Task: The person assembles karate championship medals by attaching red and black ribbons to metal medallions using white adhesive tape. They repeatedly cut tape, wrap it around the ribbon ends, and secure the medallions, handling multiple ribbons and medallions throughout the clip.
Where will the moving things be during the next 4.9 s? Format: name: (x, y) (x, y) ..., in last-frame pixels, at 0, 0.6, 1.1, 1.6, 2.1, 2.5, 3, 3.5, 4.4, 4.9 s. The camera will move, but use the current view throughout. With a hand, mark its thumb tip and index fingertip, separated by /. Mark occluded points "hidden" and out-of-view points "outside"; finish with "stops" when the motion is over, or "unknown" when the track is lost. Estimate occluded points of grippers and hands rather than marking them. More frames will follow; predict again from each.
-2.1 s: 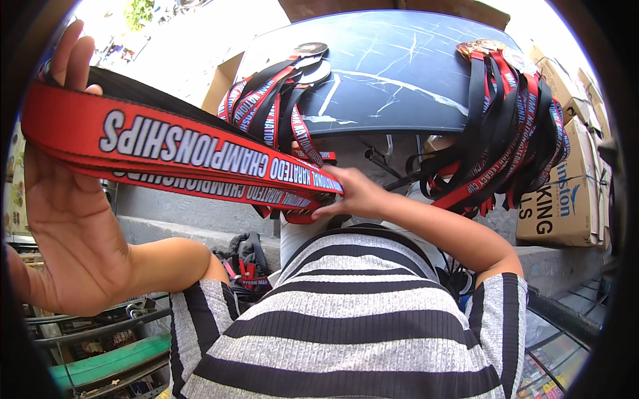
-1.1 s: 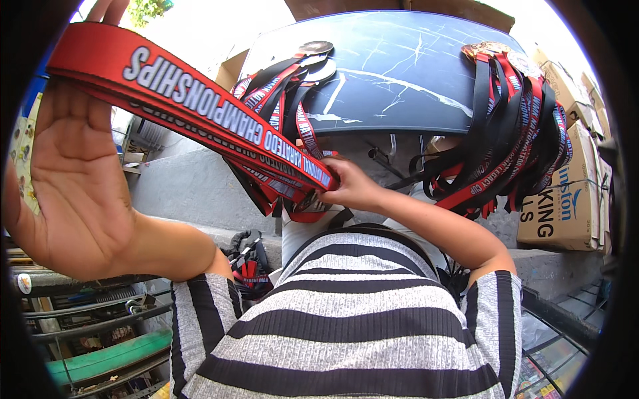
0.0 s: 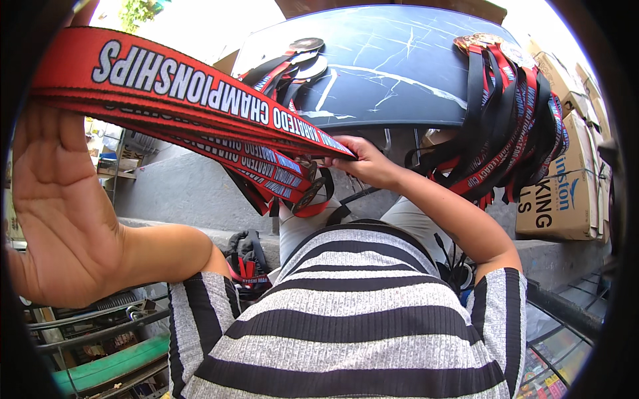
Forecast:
bundle of red and black printed ribbons: (200, 105) (200, 131) (220, 104) (211, 103) (347, 75) (382, 104) (419, 125) (377, 165) (361, 184) (359, 177)
right hand: (329, 166)/(317, 151) (324, 191)/(316, 164) (338, 195)/(336, 162) (345, 183)/(341, 164) (362, 201)/(360, 177) (344, 201)/(345, 160) (359, 204)/(356, 178) (359, 200)/(355, 181) (379, 202)/(367, 162) (375, 188)/(361, 156)

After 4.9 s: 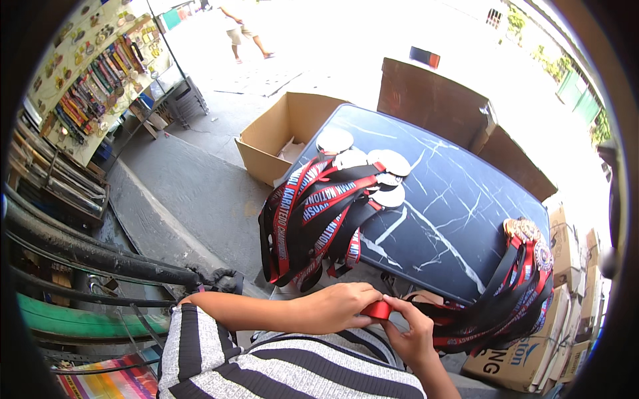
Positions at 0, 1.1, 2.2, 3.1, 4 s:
bundle of red and black printed ribbons: (376, 310) (387, 308) (394, 317) (384, 313) (366, 327)
left hand: (367, 323)/(377, 300) (372, 315)/(394, 298) (376, 323)/(395, 309) (377, 329)/(378, 309) (375, 322)/(364, 335)
right hand: (383, 322)/(389, 297) (386, 322)/(398, 300) (391, 336)/(409, 299) (387, 328)/(396, 308) (376, 336)/(376, 321)

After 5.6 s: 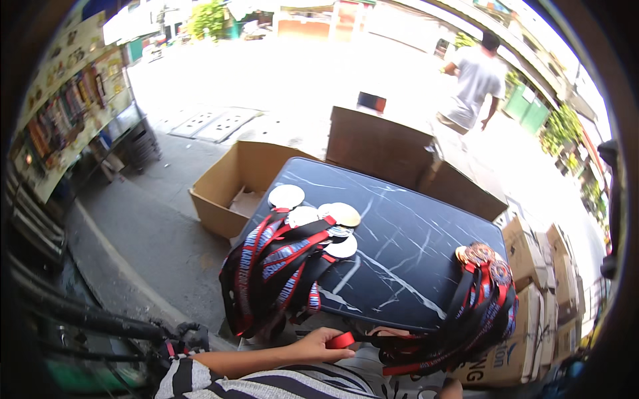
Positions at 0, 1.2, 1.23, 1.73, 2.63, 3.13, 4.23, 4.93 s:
bundle of red and black printed ribbons: (341, 341) (347, 341) (347, 342) (347, 351) (332, 353) (338, 351) (343, 352) (346, 361)
roll of white tape: hidden (508, 354) (500, 356) (366, 372) (350, 364) (355, 360) (362, 355) (367, 356)
small red and black thread snips: hidden hidden hidden hidden hidden hidden (439, 343) (402, 352)
left hand: (354, 356)/(347, 354) (354, 374)/(356, 353) (354, 376)/(357, 355) (354, 376)/(353, 363) (347, 378)/(346, 364) (352, 376)/(352, 361) (354, 378)/(351, 365) (359, 384)/(358, 372)
right hand: (437, 385)/(446, 377) (506, 360)/(512, 368) (496, 362)/(503, 369) (374, 392)/(382, 376) (413, 398)/outside outside (421, 350)/(419, 347) (375, 352)/(377, 347)

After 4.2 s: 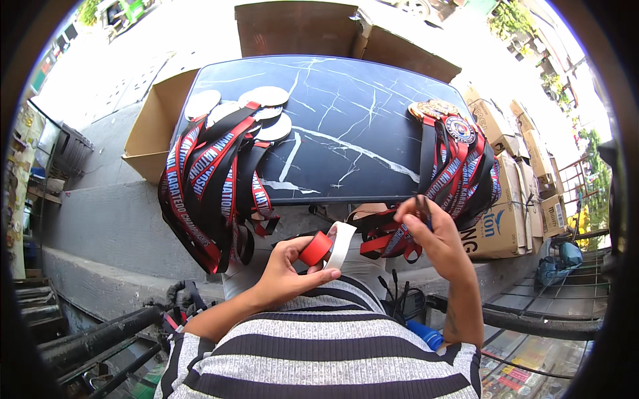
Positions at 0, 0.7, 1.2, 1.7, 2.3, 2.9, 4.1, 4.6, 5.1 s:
bundle of red and black printed ribbons: (316, 248) (324, 258) (330, 263) (326, 266) (325, 279) (316, 287) (307, 289) stops
roll of white tape: (338, 246) (344, 245) (349, 250) (345, 253) (343, 262) (335, 277) (322, 281) stops
small red and black thread snips: (423, 211) (382, 230) (389, 233) (391, 232) (405, 158) (355, 179) (335, 171) (369, 193) (368, 249)
left hand: (340, 276)/(332, 262) (349, 282)/(344, 267) (353, 285)/(351, 270) (349, 287)/(351, 271) (342, 296)/(342, 287) (338, 308)/(331, 303) (325, 307)/(323, 301) (329, 304)/(323, 303) (332, 304)/(327, 305)
right hand: (404, 223)/(401, 220) (350, 237)/(350, 231) (356, 235)/(355, 227) (354, 231)/(352, 225) (366, 159)/(369, 159) (330, 180)/(331, 172) (312, 181)/(322, 155) (373, 206)/(368, 190) (366, 236)/(368, 246)

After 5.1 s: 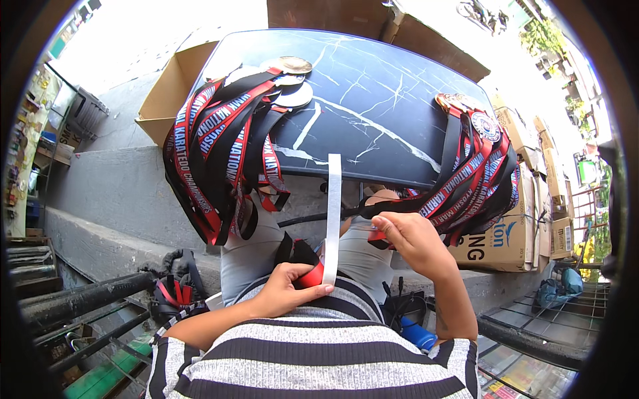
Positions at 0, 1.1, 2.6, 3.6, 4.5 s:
bundle of red and black printed ribbons: (310, 271) (310, 272) (323, 280) stops
roll of white tape: (329, 263) (330, 262) (346, 274) (346, 274) (349, 270)
small red and black thread snips: (378, 234) (344, 236) (377, 156) (386, 240) (393, 245)
left hand: (332, 290)/(326, 291) (331, 292)/(324, 293) (340, 306)/(327, 296) stops
right hand: (379, 220)/(378, 232) (353, 231)/(355, 240) (360, 159)/(366, 156) (388, 234)/(393, 254) (372, 248)/(374, 243)

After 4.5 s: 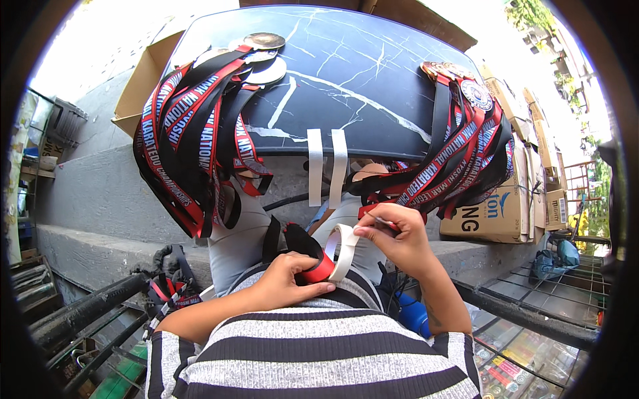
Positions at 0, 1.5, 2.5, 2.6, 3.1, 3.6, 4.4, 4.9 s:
bundle of red and black printed ribbons: (316, 262) (322, 263) (320, 262) (320, 262) (321, 263) (329, 261) (342, 270) (339, 267)
roll of white tape: (339, 252) (341, 253) (341, 252) (341, 252) (342, 255) (356, 248) (361, 261) (357, 260)
small red and black thread snips: (384, 223) (389, 116) (378, 232) (375, 232) (389, 224) (427, 193) (396, 120) (406, 107)
left hand: (334, 291)/(323, 280) (337, 286)/(317, 281) (337, 285)/(319, 280) (337, 284)/(319, 280) (336, 287)/(325, 280) (346, 286)/(338, 278) (353, 293)/(341, 285) (350, 291)/(338, 282)
right hand: (362, 228)/(364, 223) (370, 125)/(374, 117) (382, 227)/(380, 239) (380, 228)/(378, 239) (369, 245)/(365, 229) (400, 190)/(402, 192) (383, 133)/(381, 127) (387, 129)/(390, 122)

